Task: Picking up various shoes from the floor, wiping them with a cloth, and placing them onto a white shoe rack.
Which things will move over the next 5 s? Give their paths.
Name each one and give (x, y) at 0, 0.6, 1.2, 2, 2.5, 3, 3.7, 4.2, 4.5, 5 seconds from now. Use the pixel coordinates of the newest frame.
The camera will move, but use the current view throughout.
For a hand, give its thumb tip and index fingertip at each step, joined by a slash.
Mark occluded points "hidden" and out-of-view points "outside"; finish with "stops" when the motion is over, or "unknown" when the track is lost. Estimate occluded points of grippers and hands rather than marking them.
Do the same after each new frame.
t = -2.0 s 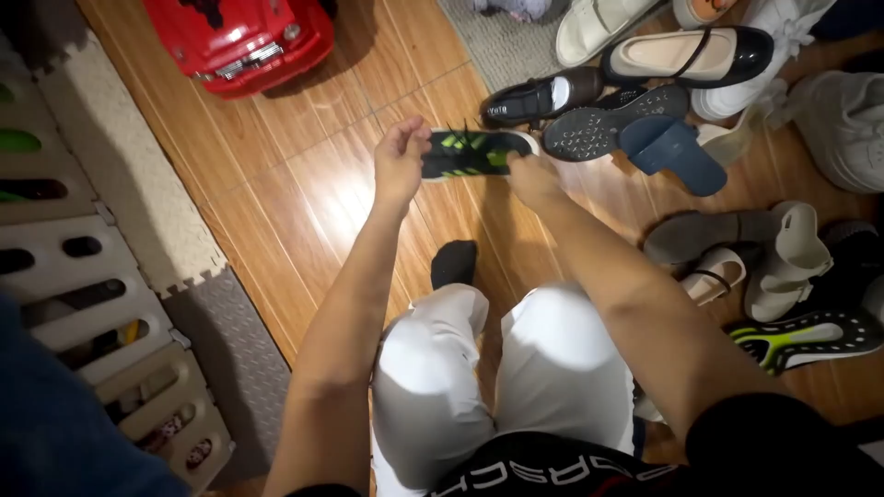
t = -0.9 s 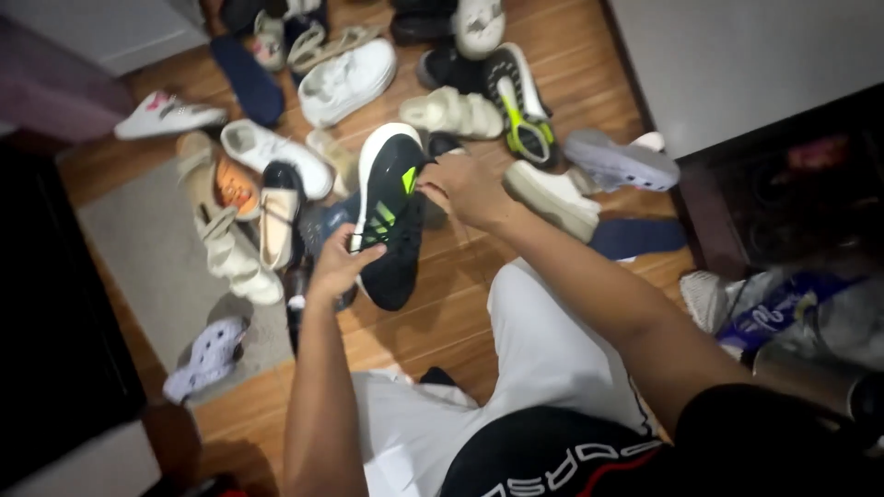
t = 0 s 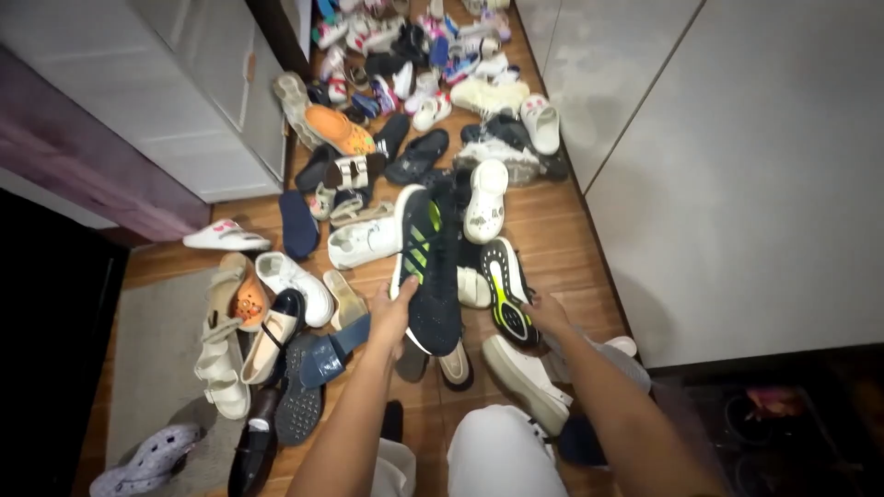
black sneaker with green stripes: (430, 269) (447, 246) (455, 251) (528, 359) outside outside hidden hidden hidden hidden
black sneaker with green stripes: (508, 290) (514, 279) (504, 293) (611, 355) outside outside hidden hidden hidden hidden
left hand: (415, 278)/(413, 277) (426, 266)/(419, 262) (432, 270)/(428, 267) (480, 359)/(479, 338) outside outside outside unknown
right hand: (522, 303)/(532, 292) (522, 282)/(531, 285) (494, 306)/(501, 302) (604, 377)/(600, 346) outside outside outside unknown

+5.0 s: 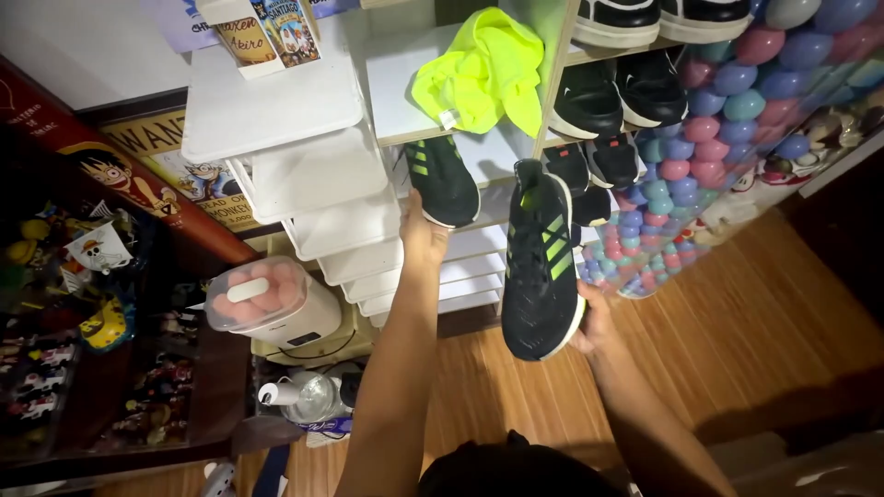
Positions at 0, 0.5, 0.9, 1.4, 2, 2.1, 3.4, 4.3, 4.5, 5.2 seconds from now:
black sneaker with green stripes: (540, 262) (547, 268) (538, 269) (520, 298) (536, 302) (528, 312) (505, 282) (569, 242) (545, 268) (562, 241)
neon yellow cloth: (482, 75) (482, 75) (485, 69) (533, 191) (531, 243) (525, 218) (451, 262) (498, 355) (503, 241) (513, 327)
left hand: (413, 191)/(423, 186) (413, 184)/(378, 185) (502, 107)/(482, 35) (540, 222)/(542, 171) (529, 289)/(531, 244) (539, 264)/(537, 212) (469, 275)/(470, 262) (488, 348)/(494, 319) (494, 259)/(499, 231) (523, 356)/(526, 321)
right hand: (579, 282)/(545, 272) (584, 288)/(556, 268) (575, 277)/(542, 267) (544, 270)/(531, 241) (557, 271)/(542, 243) (552, 270)/(538, 244) (544, 284)/(531, 257) (579, 253)/(583, 225) (565, 257)/(565, 234) (569, 255)/(601, 234)

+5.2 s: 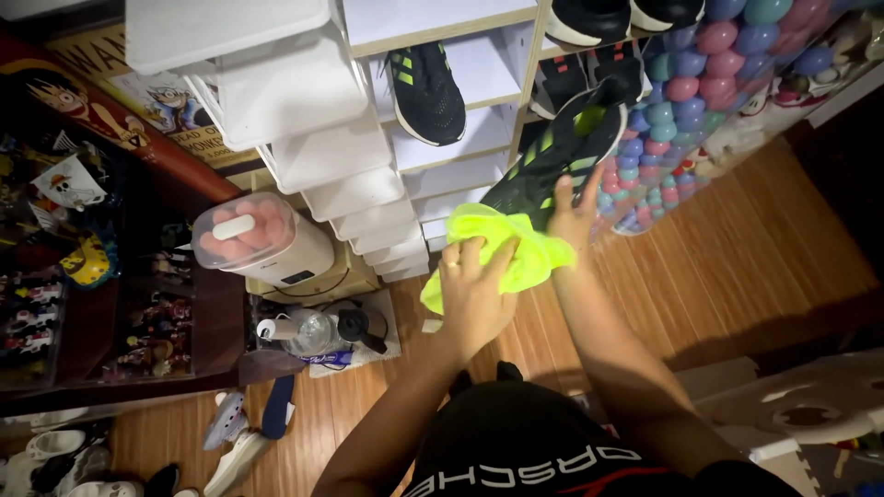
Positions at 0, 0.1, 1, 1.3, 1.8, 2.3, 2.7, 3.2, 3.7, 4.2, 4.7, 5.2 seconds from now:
black sneaker with green stripes: (557, 163) (550, 165) (545, 182) (543, 184) (519, 234) (505, 208) (534, 174) (575, 195) (535, 221) (529, 214) (583, 237) (614, 244)
neon yellow cloth: (500, 251) (489, 245) (422, 209) (406, 196) (474, 213) (467, 237) (489, 267) (495, 204) outside outside (453, 38) (453, 38)
left hand: (509, 280)/(512, 244) (516, 267)/(509, 233) (404, 192)/(391, 174) (406, 182)/(395, 168) (464, 138)/(451, 157) (480, 172)/(491, 173) (478, 216)/(480, 208) (489, 155)/(463, 123) (472, 13)/outside outside (492, 107)/(467, 59) (587, 253)/(581, 240)
right hand: (563, 177)/(599, 154) (548, 185)/(587, 161) (538, 205)/(600, 164) (537, 217)/(591, 176) (518, 260)/(531, 213) (514, 233)/(527, 197) (528, 213)/(539, 185) (567, 207)/(589, 179) (553, 217)/(574, 190) (548, 212)/(571, 186) (594, 237)/(604, 225) (612, 241)/(611, 230)

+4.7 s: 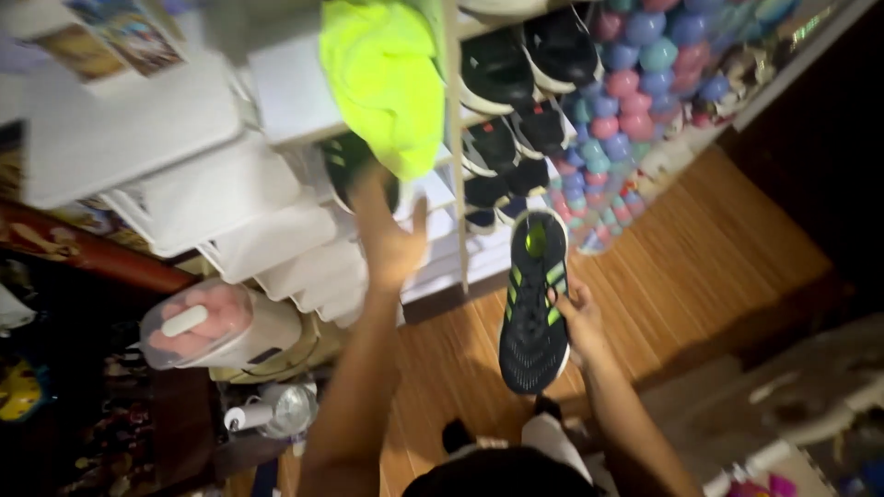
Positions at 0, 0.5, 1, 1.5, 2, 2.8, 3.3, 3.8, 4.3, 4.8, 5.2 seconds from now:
black sneaker with green stripes: (352, 166) (352, 166) (352, 166) (352, 166) (352, 166) (352, 166) (352, 166) (352, 166) (352, 166) (358, 197) (361, 218)
black sneaker with green stripes: (535, 302) (574, 294) (552, 281) (543, 272) (540, 293) (521, 259) stops
neon yellow cloth: (385, 83) (385, 83) (385, 83) (385, 83) (385, 83) (385, 83) (385, 83) (385, 83) (385, 83) (344, 229) (323, 317)
left hand: (421, 198)/(389, 162) (549, 305)/(542, 291) (533, 295)/(522, 284) (522, 265)/(508, 256) (510, 277)/(508, 268) (488, 294)/(486, 286) (485, 290)/(484, 283) (482, 272)/(479, 265) (386, 197)/(337, 196) (306, 286)/(295, 252) (294, 294)/(284, 271)
right hand: (549, 292)/(557, 277) (571, 288)/(567, 275) (558, 282)/(548, 271) (545, 313)/(554, 269) (521, 304)/(544, 272) (497, 257)/(521, 228) (506, 260)/(536, 234) (489, 275)/(493, 254) (453, 247)/(445, 246) (412, 193)/(384, 214) (396, 232)/(388, 228)

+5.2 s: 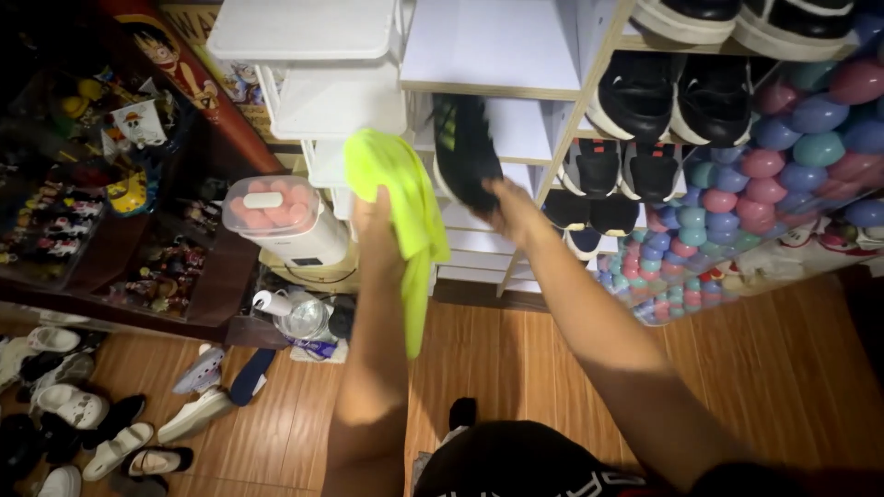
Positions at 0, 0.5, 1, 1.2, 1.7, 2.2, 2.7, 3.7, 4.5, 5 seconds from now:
black sneaker with green stripes: (466, 152) (511, 245) (546, 213) (547, 219) (547, 248) (543, 281) (558, 291) (568, 268) (558, 212) (556, 201)
neon yellow cloth: (401, 214) (461, 238) (509, 318) (504, 329) (524, 340) (515, 227) (527, 230) (495, 248) (545, 338) (573, 275)
left hand: (383, 185)/(382, 163) (457, 170)/(461, 172) (521, 281)/(512, 279) (494, 287)/(496, 288) (539, 318)/(532, 299) (530, 243)/(517, 223) (553, 264)/(546, 243) (497, 192)/(513, 200) (539, 290)/(532, 272) (578, 300)/(565, 266)
right hand: (487, 181)/(480, 175) (537, 319)/(536, 277) (560, 277)/(576, 247) (564, 289)/(579, 253) (570, 287)/(565, 251) (558, 318)/(561, 274) (570, 327)/(573, 279) (605, 332)/(593, 275) (576, 281)/(593, 227) (577, 274)/(562, 251)

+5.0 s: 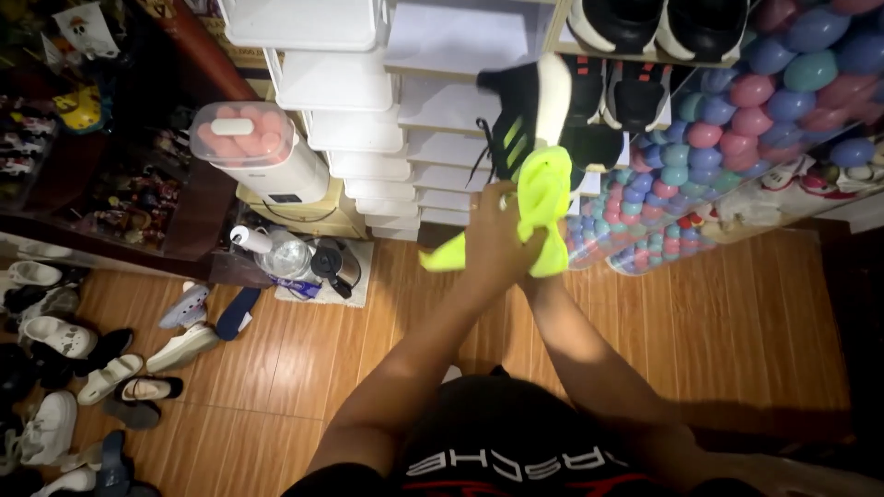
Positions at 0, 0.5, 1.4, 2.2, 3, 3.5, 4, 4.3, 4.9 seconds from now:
black sneaker with green stripes: (525, 131) (545, 146) (484, 181) (535, 217) (551, 243) (562, 260) (561, 269) (549, 268) (517, 243)
neon yellow cloth: (536, 210) (493, 245) (417, 165) outside outside outside outside hidden hidden
left hand: (535, 232)/(525, 196) (488, 243)/(472, 215) (433, 155)/(444, 145) outside outside outside (509, 164)/(519, 134) (513, 198)/(522, 176) (514, 286)/(515, 264)
right hand: (541, 211)/(528, 187) (602, 194)/(545, 158) (554, 208)/(494, 183) (581, 241)/(547, 220) unknown

